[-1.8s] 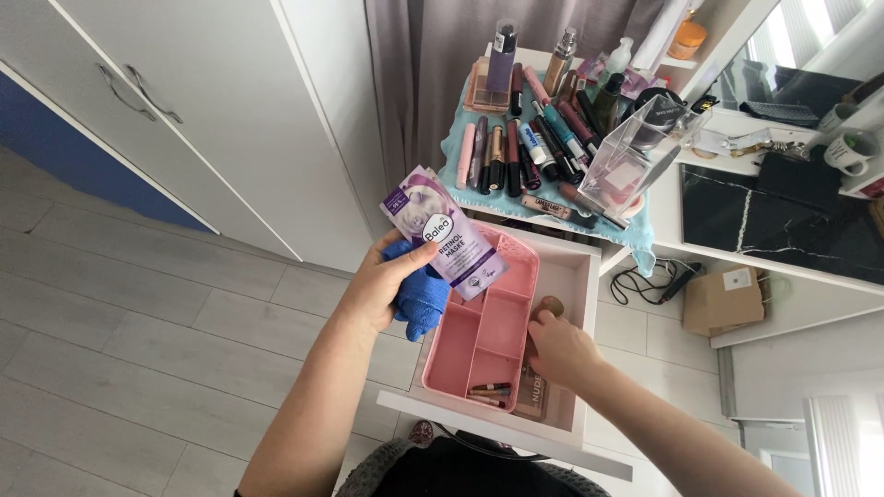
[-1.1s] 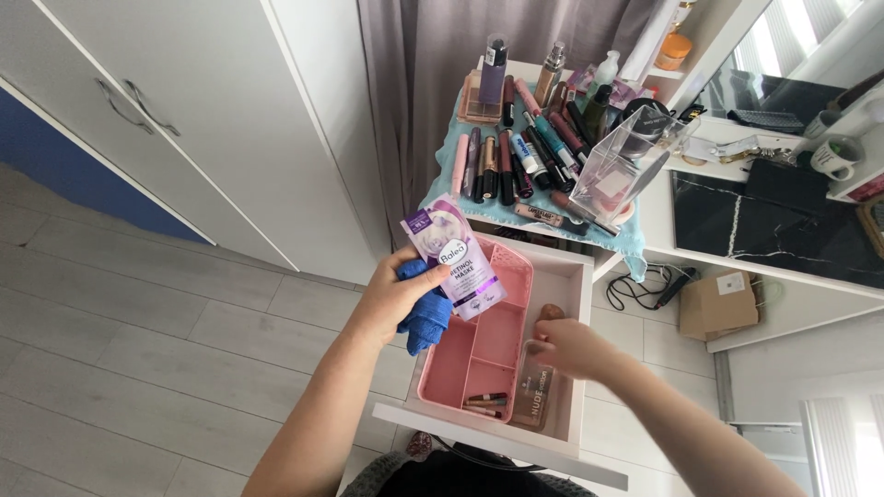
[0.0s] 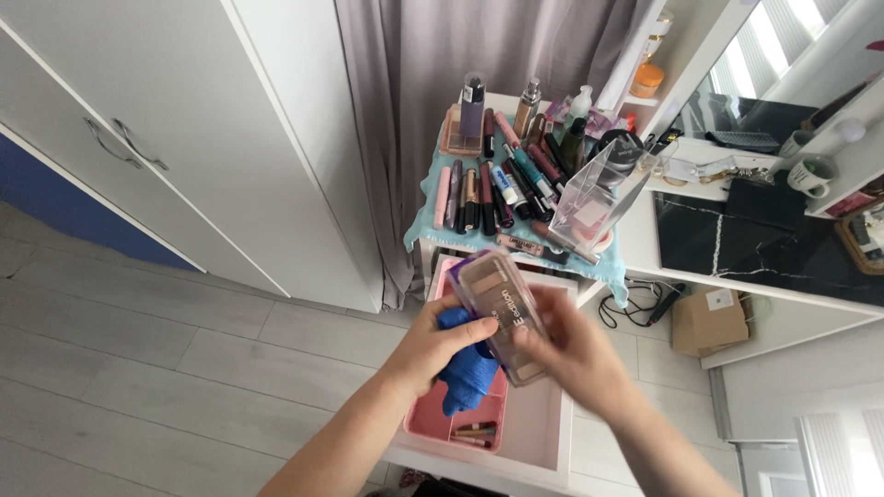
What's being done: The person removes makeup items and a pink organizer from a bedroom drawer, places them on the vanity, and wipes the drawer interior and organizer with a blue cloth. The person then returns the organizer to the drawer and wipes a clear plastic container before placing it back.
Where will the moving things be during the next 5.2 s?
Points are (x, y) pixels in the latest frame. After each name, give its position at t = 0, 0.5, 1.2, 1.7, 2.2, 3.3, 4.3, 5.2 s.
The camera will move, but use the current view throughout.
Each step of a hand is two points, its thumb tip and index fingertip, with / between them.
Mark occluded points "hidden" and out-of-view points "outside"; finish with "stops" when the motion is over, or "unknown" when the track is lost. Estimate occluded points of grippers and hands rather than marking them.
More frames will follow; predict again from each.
blue cloth: (466, 367) (481, 345) (445, 327) (440, 321) (421, 333) (422, 359) (428, 366) (422, 358)
purple face mask sachet: (457, 276) (715, 73) hidden hidden hidden hidden hidden hidden
nude eyeshadow palette: (504, 316) (766, 87) (586, 107) (592, 115) stops
bunch of makeup pencils: (475, 433) (475, 433) (475, 433) (475, 433) (475, 433) (466, 433) hidden (496, 326)
left hand: (496, 326)/(500, 310) (509, 310)/(507, 301) (461, 292)/(461, 290) (455, 281)/(452, 280) (432, 296)/(431, 294) (447, 324)/(441, 317) (457, 332)/(454, 323) (441, 323)/(437, 316)
right hand: (514, 338)/(516, 301) (760, 154)/(789, 117) (603, 118)/(596, 117) (628, 101)/(630, 110) (632, 271)/(613, 250) (488, 429)/(477, 426) (481, 413)/(486, 422) (501, 345)/(500, 330)

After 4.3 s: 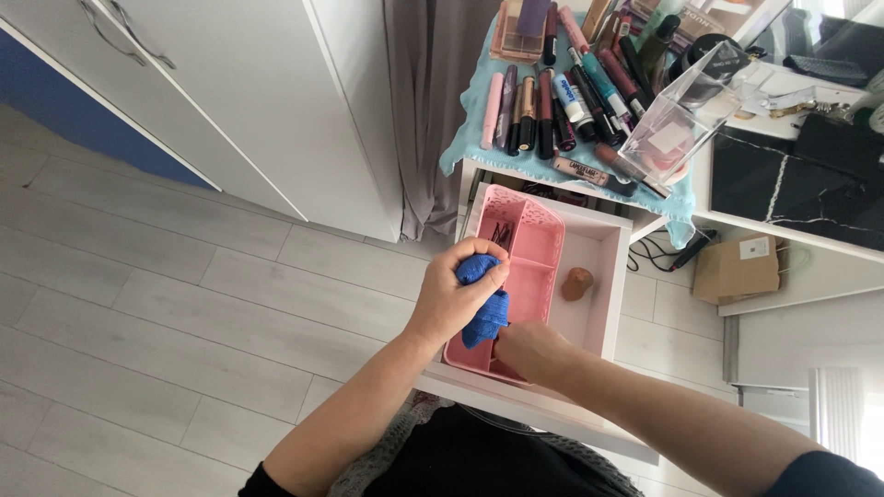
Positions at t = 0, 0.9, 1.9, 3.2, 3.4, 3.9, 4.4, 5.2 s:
blue cloth: (482, 304) (476, 295) (456, 284) (472, 335) stops
bunch of makeup pencils: hidden (549, 265) (591, 163) stops
bunch of dark bobby pins: (501, 235) (501, 235) (501, 235) (511, 261) (512, 261) (514, 263) (517, 264) (526, 251)
left hand: (515, 269)/(511, 259) (497, 259)/(492, 251) (474, 247)/(470, 238) (504, 307)/(501, 295) (503, 306)/(502, 293) (502, 305)/(501, 292) (503, 304)/(500, 292) (499, 299)/(494, 287)
right hand: (515, 351)/(521, 360) (547, 284)/(547, 270) (541, 222)/(530, 226) (537, 267)/(524, 264) (539, 272)/(527, 267) (538, 272)/(527, 273) (541, 268)/(529, 271) (548, 245)/(545, 253)

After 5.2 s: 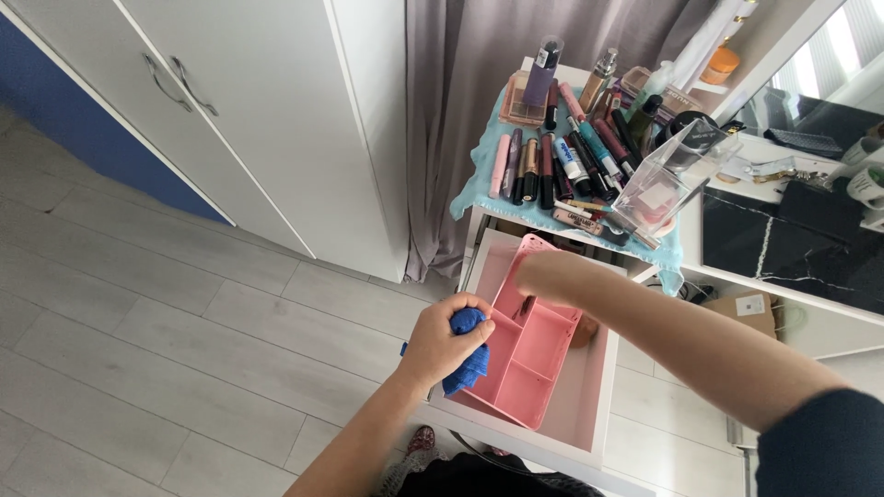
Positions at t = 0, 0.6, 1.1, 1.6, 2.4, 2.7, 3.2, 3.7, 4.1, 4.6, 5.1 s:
blue cloth: (467, 356) (467, 344) (461, 335) (472, 326) (472, 330) (473, 332) (470, 329) (472, 329) (473, 336) stops
bunch of dark bobby pins: (522, 287) (554, 160) hidden hidden hidden hidden hidden hidden hidden hidden hidden
small bunch of bobby pins: (526, 306) (526, 306) (526, 306) (526, 306) (515, 302) (513, 300) (516, 296) (528, 275) (580, 128) (569, 104) hidden
left hand: (494, 324)/(490, 312) (496, 317)/(491, 306) (490, 310)/(488, 299) (501, 300)/(497, 281) (498, 304)/(497, 297) (497, 303)/(496, 301) (495, 302)/(494, 300) (496, 301)/(493, 299) (488, 308)/(486, 305) stops
right hand: (543, 283)/(540, 290) (554, 158)/(567, 155) (551, 161)/(563, 157) (534, 305)/(534, 311) (529, 304)/(528, 311) (537, 309)/(526, 311) (542, 303)/(532, 311) (548, 280)/(536, 292) (590, 132)/(580, 138) (615, 115)/(596, 126) (561, 256)/(556, 256)

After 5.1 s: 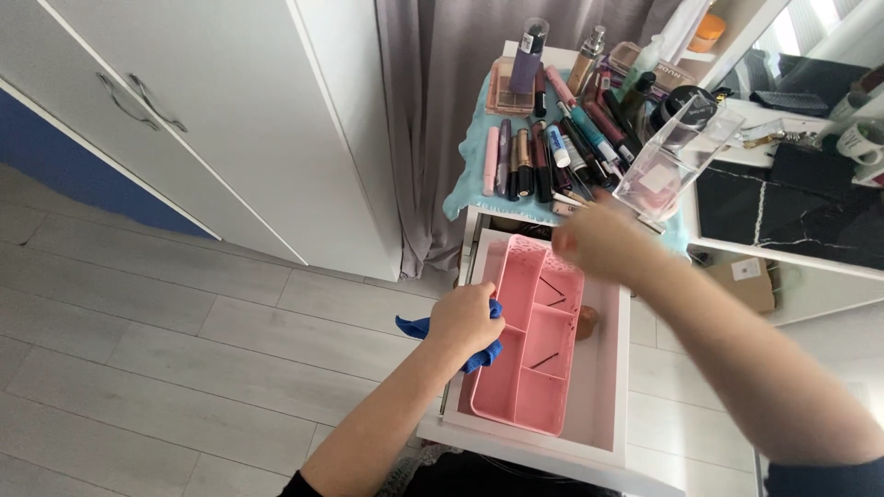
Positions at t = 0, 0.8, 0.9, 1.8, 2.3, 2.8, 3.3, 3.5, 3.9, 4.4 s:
blue cloth: (477, 347) (474, 347) (474, 348) (473, 347) (474, 345) (473, 347) (474, 349) (473, 349) (465, 352) (452, 348)
pair of dark bobby pins: (552, 293) (543, 292) (542, 292) (550, 278) (548, 147) hidden hidden hidden hidden hidden
single dark bobby pin: (544, 360) (544, 360) (544, 360) (544, 360) (544, 360) (544, 360) (538, 361) (548, 311) (564, 143) hidden
left hand: (499, 318)/(490, 309) (498, 318)/(489, 310) (498, 319)/(489, 310) (496, 318)/(487, 310) (496, 317)/(488, 307) (499, 318)/(490, 306) (499, 319)/(489, 309) (498, 320)/(488, 310) (495, 313)/(486, 298) (486, 306)/(475, 293)
right hand: (564, 253)/(558, 252) (561, 292)/(562, 297) (559, 292)/(561, 296) (562, 292)/(570, 287) (559, 141)/(566, 146) (555, 359)/(546, 350) (554, 365)/(549, 358) (554, 330)/(549, 313) (580, 152)/(580, 149) (610, 310)/(603, 304)

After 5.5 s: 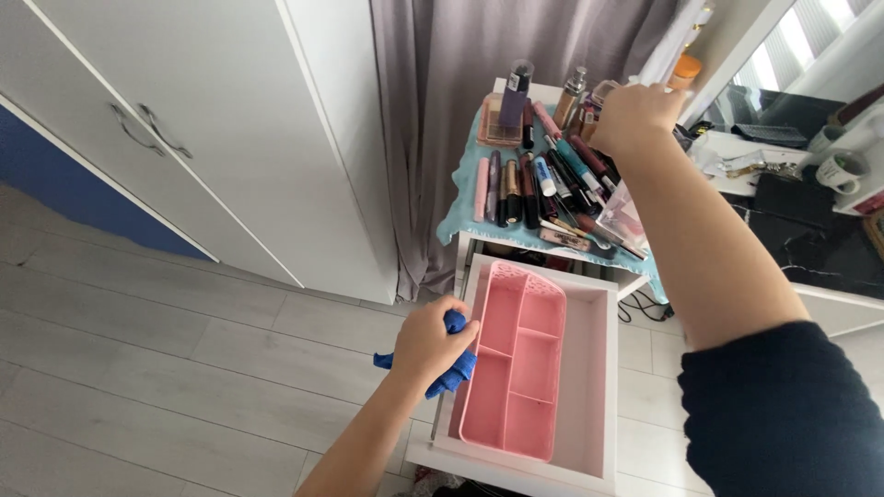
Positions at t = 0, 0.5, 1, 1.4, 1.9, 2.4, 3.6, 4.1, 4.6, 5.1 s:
blue cloth: (447, 367) (436, 376) (458, 379) (439, 393) (413, 366) (473, 415) (467, 377) (490, 348) (471, 366) (480, 335)
pink plastic organizer: (512, 360) (512, 360) (517, 358) (524, 360) (541, 337) (573, 344) (374, 303) (396, 297) (402, 301) (408, 308)
left hand: (474, 322)/(468, 316) (475, 335)/(460, 327) (488, 345)/(478, 337) (472, 341)/(457, 352) (440, 304)/(444, 295) (497, 337)/(506, 275) (320, 313)/(343, 292) (366, 317)/(336, 263) (431, 351)/(380, 260) (438, 354)/(388, 270)
right hand: (594, 136)/(626, 116) (567, 247)/(578, 233) (616, 365)/(624, 362) (587, 364)/(585, 372) (612, 370)/(577, 347) (648, 401)/(628, 372) (474, 396)/(455, 366) (519, 363)/(503, 339) (493, 373)/(466, 353) (506, 335)/(483, 312)

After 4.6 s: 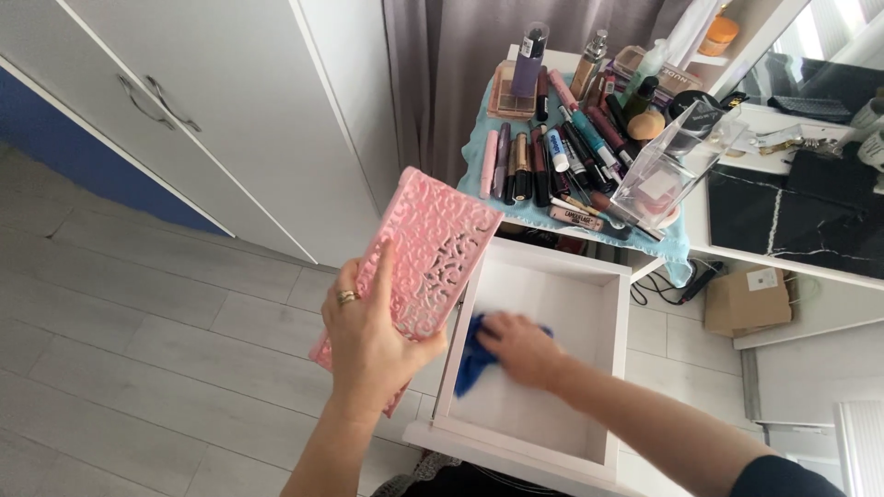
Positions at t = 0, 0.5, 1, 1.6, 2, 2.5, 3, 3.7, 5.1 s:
blue cloth: (479, 351) (489, 320) (556, 291) (487, 409) (520, 290) (580, 406) (538, 420) (578, 400) (542, 291)
pink plastic organizer: (407, 283) (415, 290) (404, 293) (386, 291) (378, 294) (378, 287) (393, 281) (409, 274) (532, 330)
left hand: (437, 334)/(387, 241) (444, 337)/(395, 251) (436, 336)/(386, 254) (420, 323)/(364, 253) (410, 333)/(354, 255) (408, 328)/(352, 249) (414, 316)/(361, 238) (419, 301)/(374, 229) (513, 360)/(471, 270)
right hand: (501, 357)/(474, 337) (515, 320)/(493, 297) (582, 300)/(568, 267) (526, 413)/(496, 410) (546, 300)/(530, 278) (573, 388)/(579, 393) (507, 407)/(520, 404) (548, 369)/(562, 389) (550, 316)/(569, 271)

